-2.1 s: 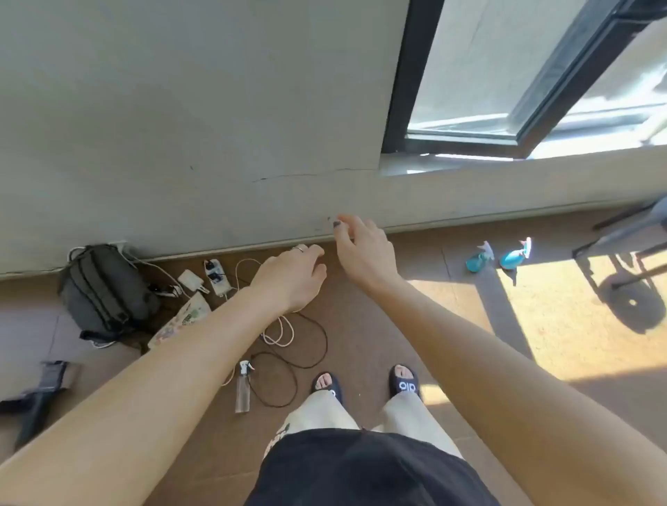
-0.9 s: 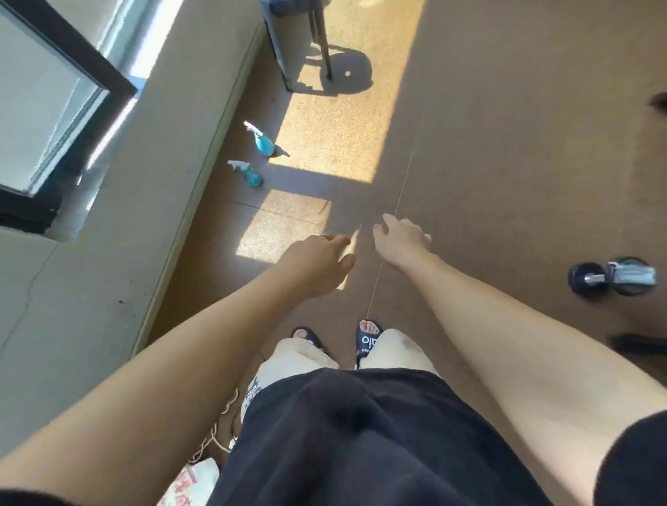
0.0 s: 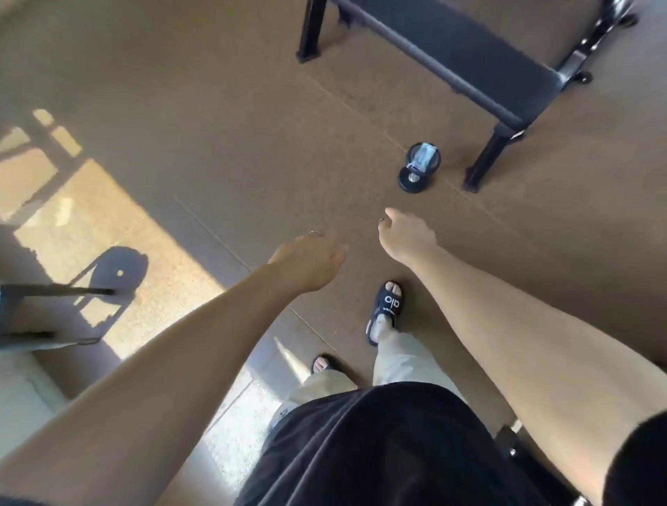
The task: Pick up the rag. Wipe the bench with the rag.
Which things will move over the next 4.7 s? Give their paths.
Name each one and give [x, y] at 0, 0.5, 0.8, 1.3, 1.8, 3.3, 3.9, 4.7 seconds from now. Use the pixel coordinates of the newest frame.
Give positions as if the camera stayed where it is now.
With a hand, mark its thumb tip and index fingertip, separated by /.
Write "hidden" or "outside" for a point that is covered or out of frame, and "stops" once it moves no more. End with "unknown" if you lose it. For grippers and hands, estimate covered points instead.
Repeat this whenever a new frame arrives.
green-grey rag: [422, 158] [422, 158] [422, 158] [422, 158] [421, 158] [477, 117] [484, 103] [515, 88]
left hand: [340, 246]/[336, 240] [427, 123]/[416, 129] [443, 70]/[432, 84] [430, 106]/[426, 110] [421, 143]/[420, 144] [490, 101]/[485, 112] [491, 99]/[489, 90] [488, 82]/[492, 79]
right hand: [386, 218]/[388, 207] [459, 122]/[458, 121] [467, 91]/[473, 94] [439, 120]/[443, 126] [429, 143]/[431, 154] [486, 109]/[484, 113] [491, 107]/[489, 103] [496, 88]/[509, 85]

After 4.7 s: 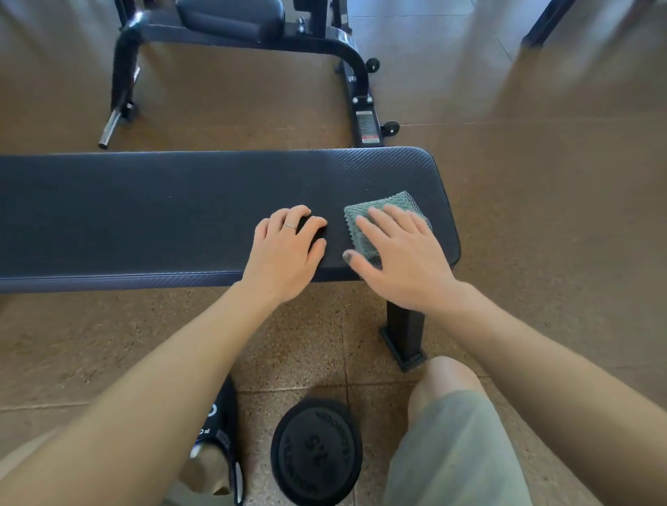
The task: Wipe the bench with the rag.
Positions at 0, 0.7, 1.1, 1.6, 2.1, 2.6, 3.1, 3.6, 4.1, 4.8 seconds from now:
green-grey rag: [386, 222] [363, 192] [377, 183] [383, 211] [369, 231] [362, 231] [381, 251] [401, 242] [409, 203] [394, 159]
left hand: [318, 238]/[318, 224] [313, 232]/[312, 222] [312, 233]/[312, 223] [317, 234]/[315, 221] [310, 232]/[312, 220] [309, 231]/[311, 220] [309, 233]/[311, 221] [310, 234]/[311, 222] [310, 233]/[312, 222] [304, 229]/[302, 222]
right hand: [350, 249]/[361, 218] [341, 212]/[338, 186] [355, 198]/[348, 174] [359, 216]/[356, 191] [344, 236]/[345, 209] [331, 240]/[336, 216] [349, 254]/[363, 229] [372, 237]/[389, 214] [385, 199]/[397, 178] [385, 157]/[385, 140]

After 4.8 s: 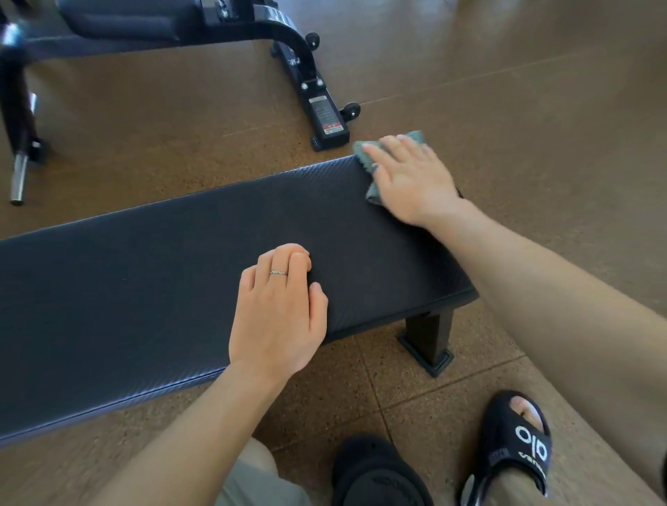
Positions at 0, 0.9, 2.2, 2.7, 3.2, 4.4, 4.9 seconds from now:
green-grey rag: [391, 164] [439, 199] [323, 221] [376, 283] [341, 278] [311, 297] [322, 278]
left hand: [311, 283]/[303, 271] [317, 285]/[305, 273] [308, 282]/[299, 275] [298, 277]/[291, 279] [248, 284]/[243, 289] [240, 286]/[242, 291] [238, 285]/[243, 297]
right hand: [380, 164]/[373, 141] [434, 197]/[453, 171] [303, 243]/[289, 213] [345, 299]/[345, 257] [314, 292]/[317, 250] [281, 324]/[276, 281] [306, 307]/[282, 270]

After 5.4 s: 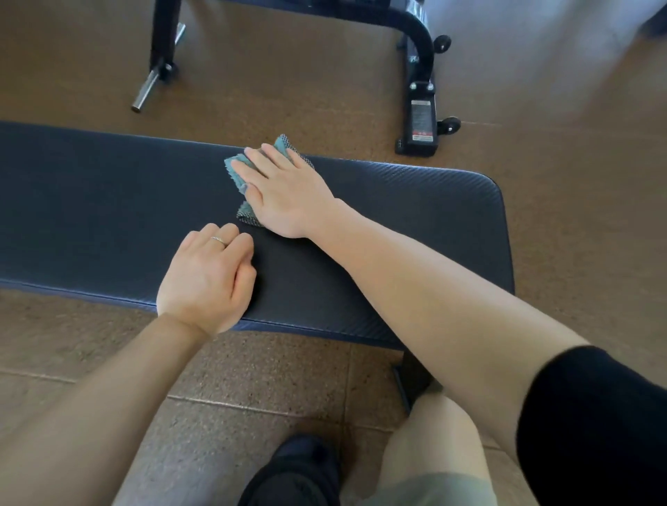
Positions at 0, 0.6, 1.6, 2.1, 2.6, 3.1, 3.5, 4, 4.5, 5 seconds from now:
green-grey rag: [269, 179] [346, 178] [321, 240] [276, 263] [190, 251] [189, 266] [163, 233] [205, 172] [220, 161] [176, 209]
left hand: [239, 254]/[236, 264] [241, 250]/[237, 264] [111, 237]/[125, 208] [107, 240]/[128, 205] stops
right hand: [253, 185]/[243, 162] [328, 171]/[344, 171] [298, 242]/[314, 206] [250, 260]/[279, 226] [171, 258]/[195, 221] [174, 278]/[189, 238] [131, 246]/[153, 208] [179, 179]/[191, 149] [205, 162]/[213, 135] [144, 224]/[158, 188]

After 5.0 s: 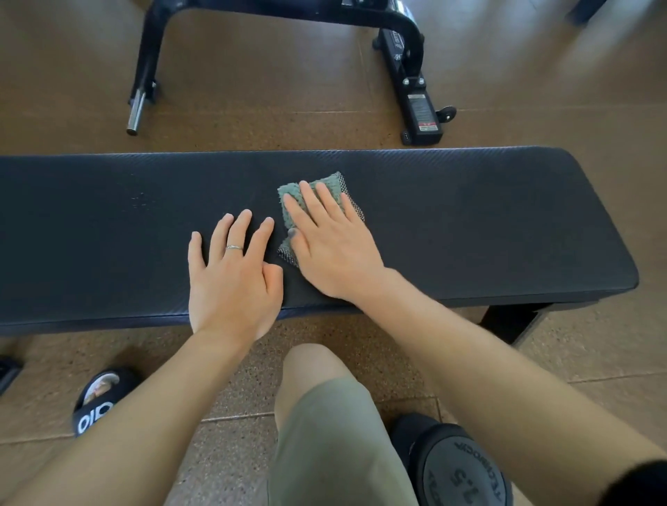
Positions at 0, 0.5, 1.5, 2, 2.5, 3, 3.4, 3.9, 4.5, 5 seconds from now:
green-grey rag: [318, 214] [316, 220] [340, 215] [378, 216] [314, 205] [314, 199] [416, 213] [429, 252] [225, 253] [208, 258]
left hand: [264, 257]/[261, 221] [267, 256]/[263, 221] [268, 256]/[264, 219] [270, 255]/[265, 220] [266, 258]/[259, 223] [266, 258]/[259, 222] [267, 257]/[259, 222] [272, 258]/[266, 222] [151, 242]/[162, 209] [151, 243]/[161, 209]
right hand: [295, 232]/[290, 197] [297, 240]/[295, 204] [325, 246]/[336, 235] [422, 188]/[442, 154] [287, 226]/[268, 200] [279, 217]/[268, 186] [377, 212]/[376, 183] [385, 242]/[396, 209] [176, 263]/[189, 222] [160, 261]/[180, 224]

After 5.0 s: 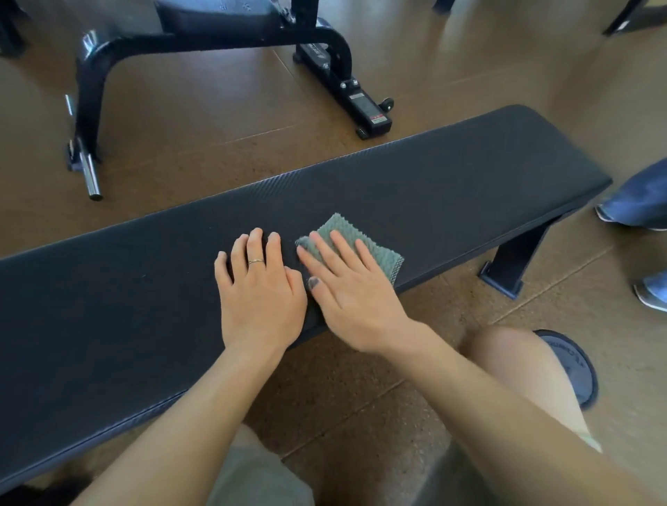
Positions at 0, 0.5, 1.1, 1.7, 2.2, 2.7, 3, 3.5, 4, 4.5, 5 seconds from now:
green-grey rag: [349, 258] [331, 206] [301, 188] [296, 191] [313, 183] [334, 209] [400, 180] [354, 174] [412, 150] [382, 174] [400, 216]
right hand: [313, 274]/[303, 240] [301, 208]/[292, 183] [282, 192]/[263, 175] [275, 196]/[258, 180] [276, 178]/[275, 175] [306, 225]/[295, 195] [378, 182]/[369, 158] [327, 176]/[321, 152] [395, 143]/[392, 131] [365, 180]/[350, 160] [383, 227]/[366, 199]

